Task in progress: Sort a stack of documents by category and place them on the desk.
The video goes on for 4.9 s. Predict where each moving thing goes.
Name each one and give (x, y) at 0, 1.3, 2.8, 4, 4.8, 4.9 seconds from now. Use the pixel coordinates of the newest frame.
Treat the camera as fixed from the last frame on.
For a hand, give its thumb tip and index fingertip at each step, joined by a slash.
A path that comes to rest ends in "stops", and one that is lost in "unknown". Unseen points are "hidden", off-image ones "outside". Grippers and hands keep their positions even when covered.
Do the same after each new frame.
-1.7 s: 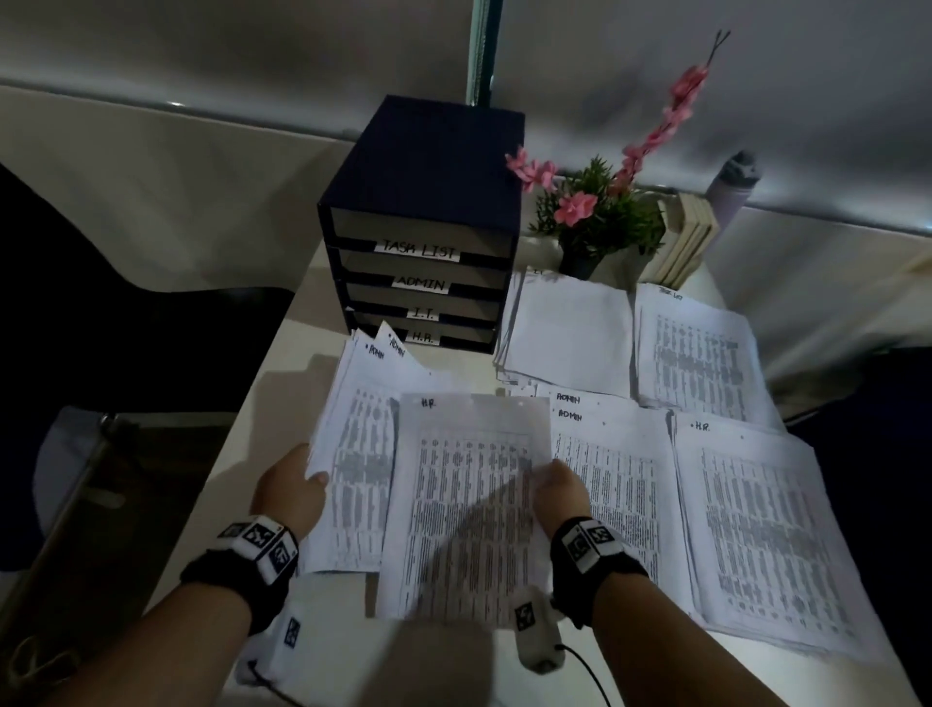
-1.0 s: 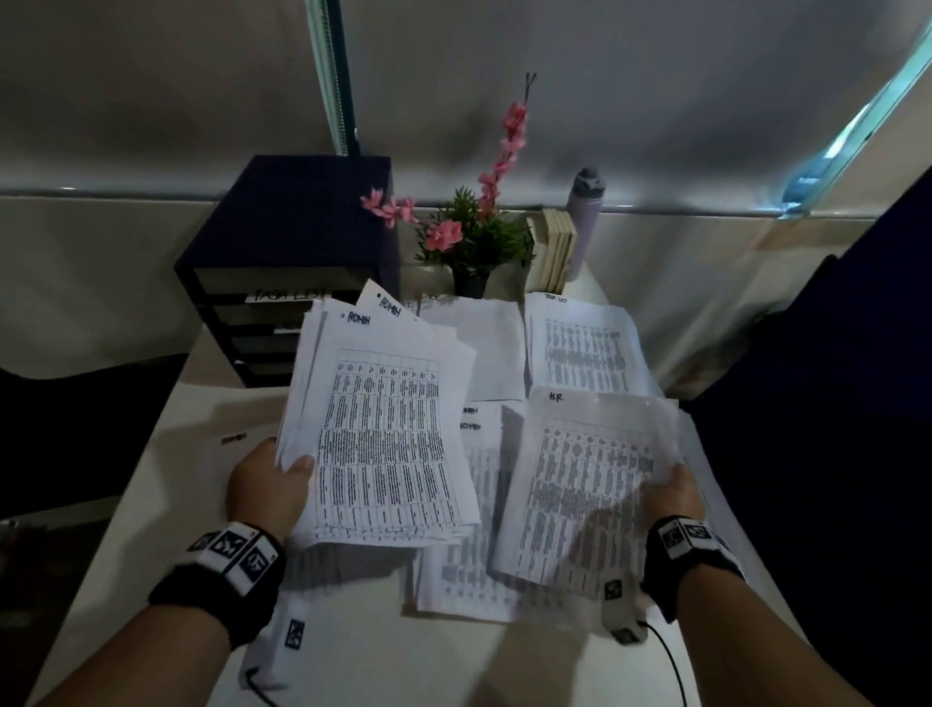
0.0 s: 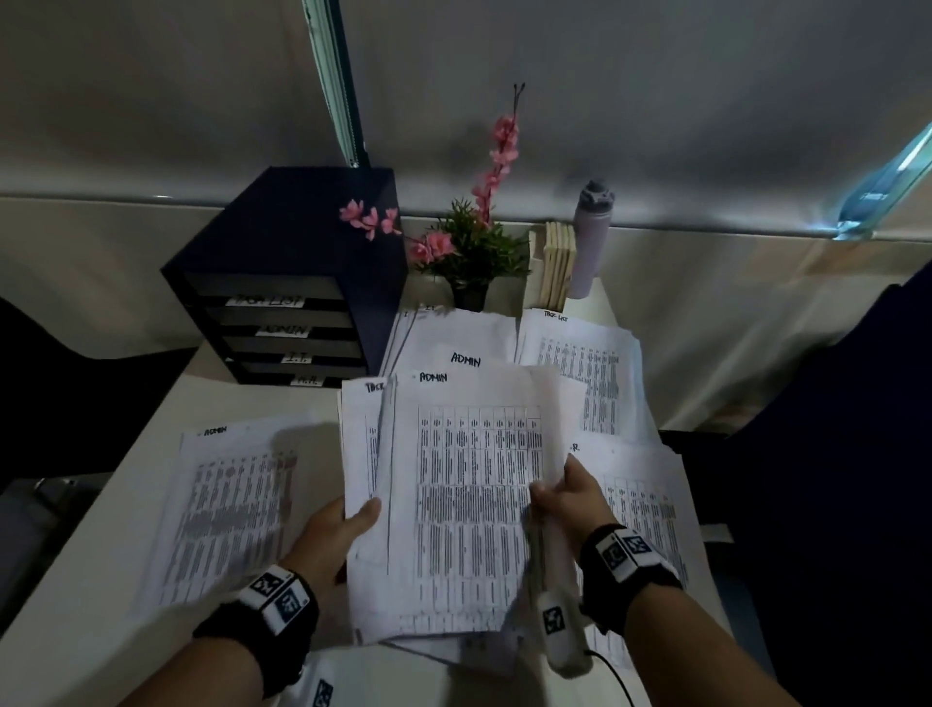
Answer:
bundle of mixed documents: (451, 503) (338, 491) (367, 510) (407, 531) (396, 550) (390, 547)
sheets marked Task List: hidden (349, 492) (471, 506) (466, 500) (462, 513) (460, 506)
left hand: (382, 502)/(385, 498) (283, 512)/(276, 505) (327, 519)/(324, 507) (353, 486)/(371, 505) (359, 507)/(348, 503) (367, 519)/(358, 505)
right hand: (534, 486)/(540, 475) (560, 503)/(564, 523) (512, 503)/(510, 501) (512, 513)/(510, 510) (510, 529)/(502, 513) (498, 531)/(493, 509)

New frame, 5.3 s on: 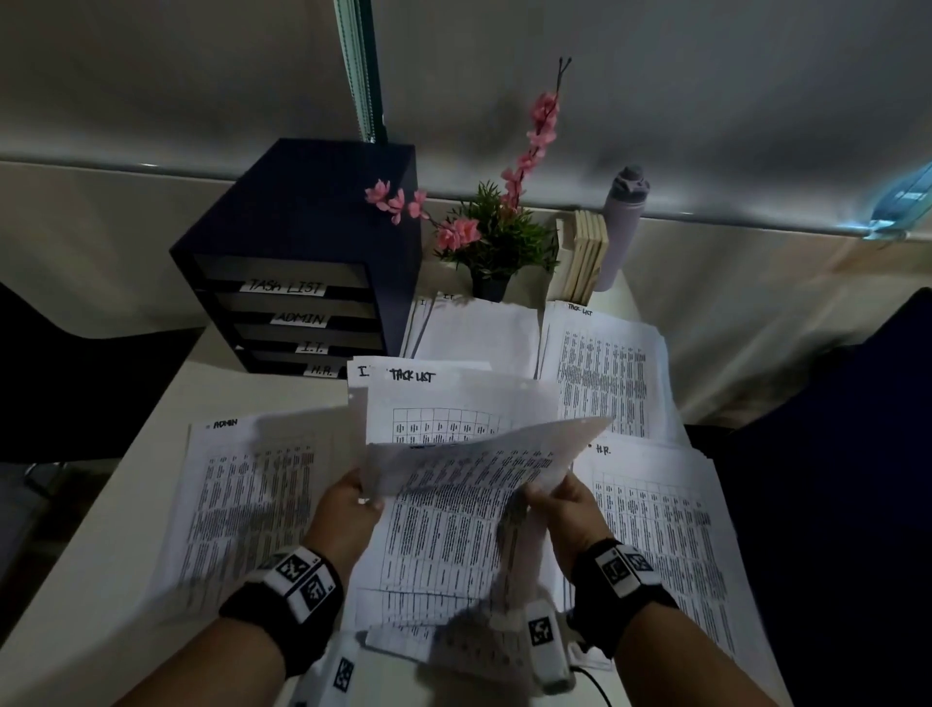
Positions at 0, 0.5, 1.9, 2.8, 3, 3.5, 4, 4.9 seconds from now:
bundle of mixed documents: (444, 503) (444, 434) (459, 473) (431, 532) (419, 498) (443, 419) (480, 347) (494, 363)
sheets marked Task List: (466, 488) (446, 432) (611, 376) stops
few sheets marked Admin: (248, 507) (248, 507) (248, 507) (248, 507) (248, 507) (248, 507) (259, 505) (392, 425)
left hand: (378, 499)/(387, 486) (389, 437)/(397, 444) (405, 481)/(371, 444) (393, 537)/(363, 492) (366, 513)/(356, 467) (312, 505)/(302, 468) (252, 535)/(171, 503) (394, 463)/(365, 442)
right hand: (524, 496)/(521, 481) (517, 485)/(524, 477) (504, 475)/(523, 483) (511, 515)/(510, 509) (495, 490)/(493, 482) (519, 462)/(513, 447) (543, 375)/(562, 349) (470, 465)/(493, 442)

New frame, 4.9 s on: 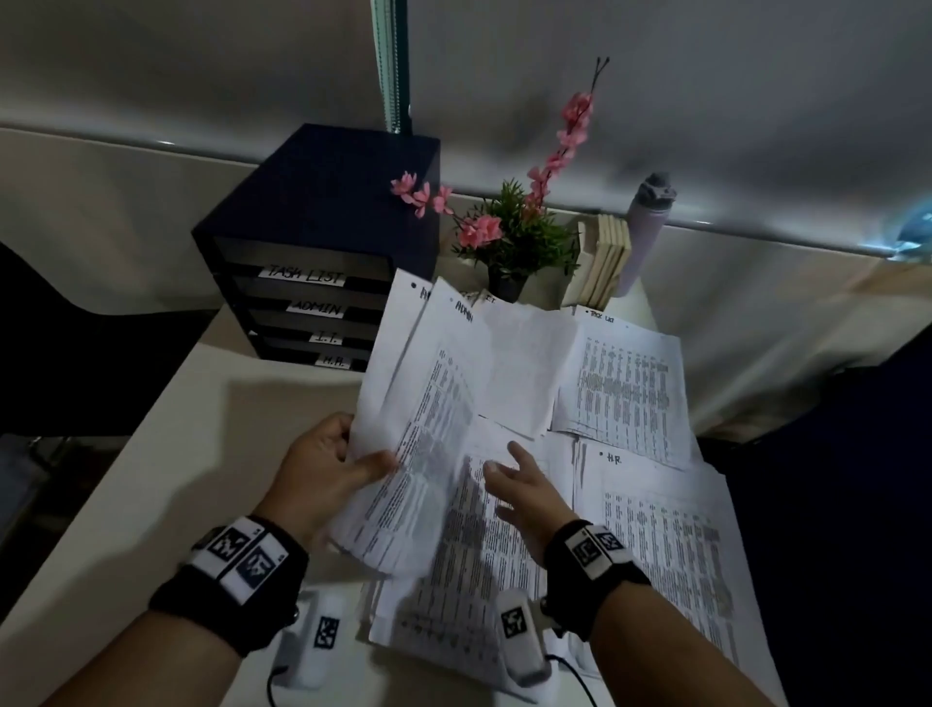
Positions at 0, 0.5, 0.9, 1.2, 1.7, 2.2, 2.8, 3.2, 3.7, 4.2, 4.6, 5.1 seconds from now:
stack of Admin documents: (466, 583) (466, 583) (484, 549) (473, 558) (451, 528) (374, 473) (347, 483) (363, 472) (370, 463) (370, 455) (379, 446) (362, 435)
few sheets marked Admin: (415, 423) (493, 522) (481, 547) (470, 556) hidden hidden hidden hidden hidden hidden hidden hidden
left hand: (412, 460)/(382, 437) (432, 530)/(411, 510) (438, 527)/(401, 508) (427, 528)/(401, 523) (381, 534)/(382, 497) (319, 491)/(305, 463) (255, 398)/(265, 399) (307, 426)/(261, 378) (246, 391)/(270, 396) (278, 398)/(258, 376) (310, 454)/(295, 408) (293, 427)/(291, 413)
right hand: (483, 466)/(505, 444) (542, 521)/(571, 484) (552, 552)/(540, 536) (535, 558)/(531, 528) (510, 531)/(522, 501) (452, 472)/(468, 437) (473, 456)/(448, 395) (464, 428)/(466, 380) (462, 441)/(454, 384) (446, 430)/(452, 407) (442, 465)/(449, 431) (422, 421)/(438, 427)

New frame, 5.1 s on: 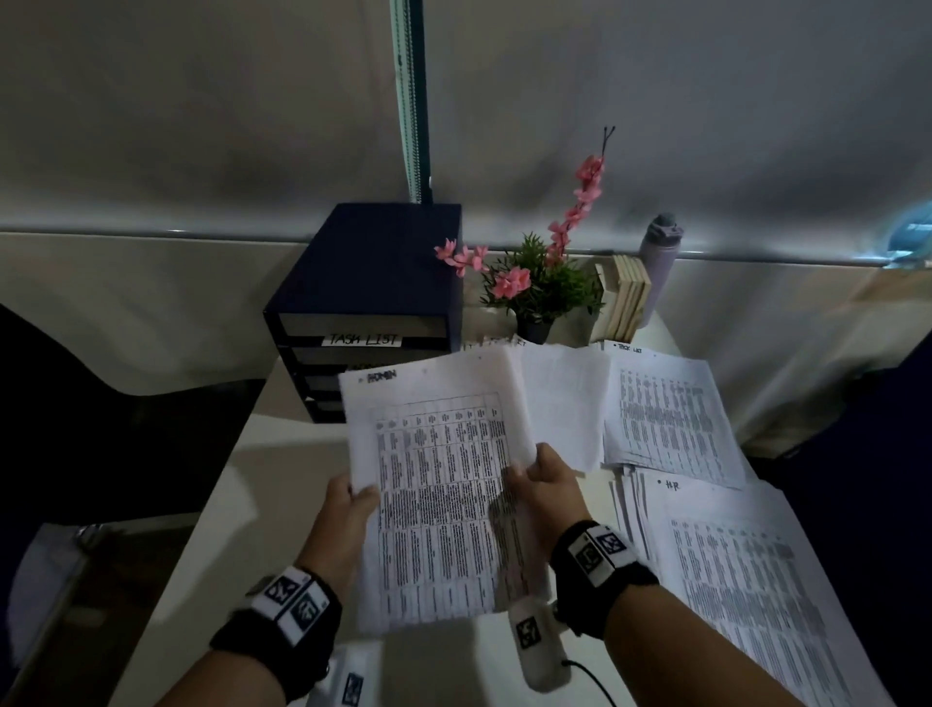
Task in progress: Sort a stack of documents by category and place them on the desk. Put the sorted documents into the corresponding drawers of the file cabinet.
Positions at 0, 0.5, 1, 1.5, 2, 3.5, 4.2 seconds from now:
stack of H.R. documents: (743, 590) (743, 590) (743, 590) (743, 590) (743, 590) (699, 602) (589, 616)
stack of Admin documents: (440, 488) (364, 474) (371, 397) (375, 364) stops
left hand: (378, 487)/(370, 473) (310, 516)/(307, 493) (313, 403)/(301, 383) (330, 366)/(326, 370) (298, 348)/(280, 325) (632, 581)/(605, 555) (561, 581)/(553, 571)
right hand: (502, 468)/(517, 473) (415, 433)/(425, 437) (429, 409)/(432, 391) (420, 382)/(414, 369) (434, 370)/(427, 331) (796, 608)/(818, 587) (669, 566)/(676, 573)

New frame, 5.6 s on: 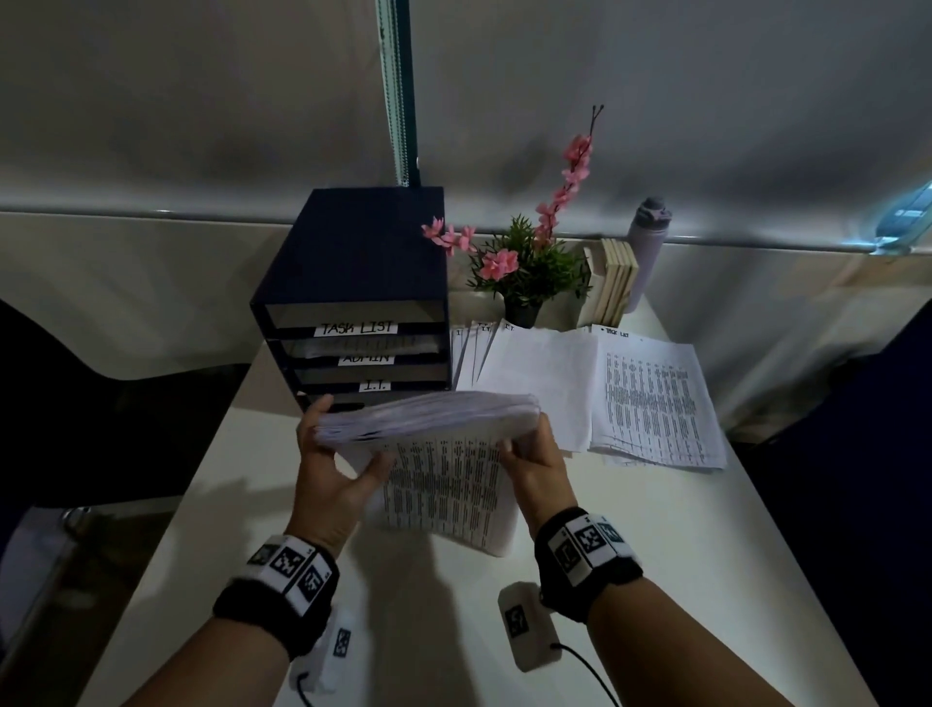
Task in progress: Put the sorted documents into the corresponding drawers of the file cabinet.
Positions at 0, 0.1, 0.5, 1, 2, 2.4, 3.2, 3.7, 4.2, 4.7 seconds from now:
stack of H.R. documents: (434, 466) (428, 465) (423, 455) (377, 529) (378, 413) (377, 407) (362, 407) stops
stack of Task List documents: (652, 399) (652, 399) (652, 399) (652, 399) (652, 399) (652, 399) (652, 399) (643, 401) (645, 413) (644, 438)
stack of I.T. documents: (532, 372) (532, 372) (532, 372) (532, 372) (532, 372) (532, 372) (532, 372) (531, 384) (525, 407) (483, 516)
left hand: (385, 453)/(338, 400) (378, 457)/(348, 417) (371, 474)/(360, 453) (332, 539)/(319, 536) (320, 426)/(330, 419) (332, 413)/(333, 411) (485, 415)/(456, 426) (499, 415)/(466, 426) (506, 449)/(476, 426) (428, 549)/(394, 509)
right hand: (497, 441)/(502, 414) (493, 439)/(498, 415) (490, 471)/(489, 455) (441, 473)/(443, 461) (424, 420)/(422, 406) (429, 415)/(422, 399) (657, 434)/(667, 415) (690, 443)/(719, 434) (703, 446)/(708, 445) (719, 489)/(716, 465)

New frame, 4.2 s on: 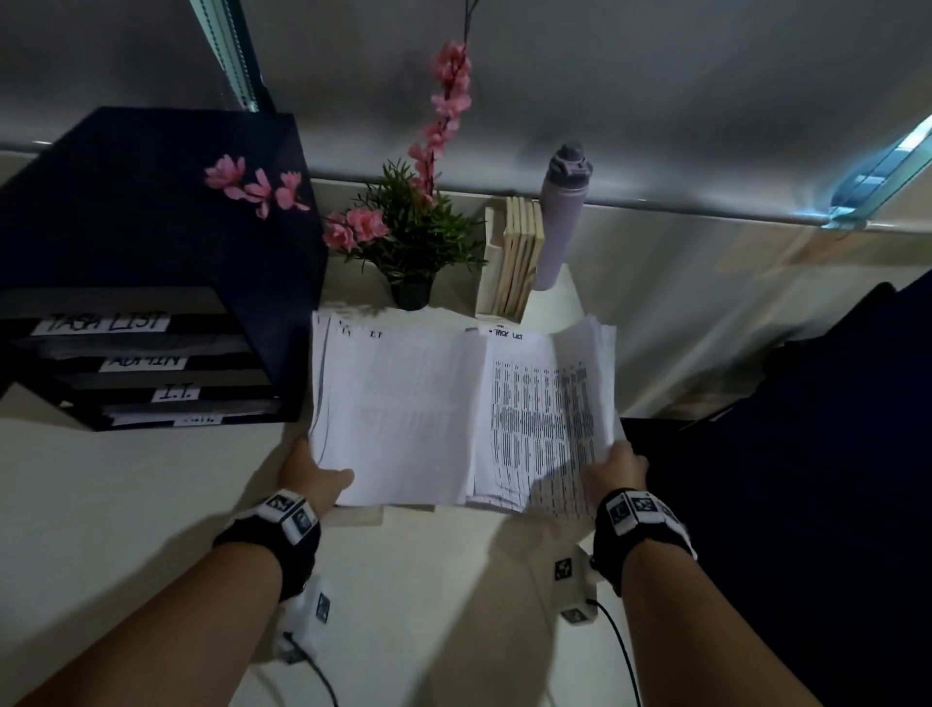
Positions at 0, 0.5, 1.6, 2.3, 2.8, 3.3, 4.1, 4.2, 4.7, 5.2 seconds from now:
stack of Task List documents: (545, 418) (525, 464) (115, 435) (87, 610) (156, 537) (63, 520) (98, 327) (101, 316) (90, 304) (90, 304)
stack of I.T. documents: (396, 413) (335, 548) (302, 612) (302, 612) (302, 612) (302, 612) (302, 612) (302, 612) (302, 612) (313, 595)
left hand: (354, 475)/(326, 441) (215, 625)/(194, 559) outside outside (29, 512)/(13, 475) outside outside outside (3, 342)/(11, 315) (162, 576)/(141, 528)
right hand: (598, 469)/(606, 466) (595, 546)/(596, 511) (229, 570)/(229, 544) (216, 550)/(222, 438) (235, 503)/(257, 481) (157, 433)/(175, 440) (184, 359)/(175, 327) (163, 344)/(171, 311) (189, 358)/(197, 332) (352, 604)/(365, 634)

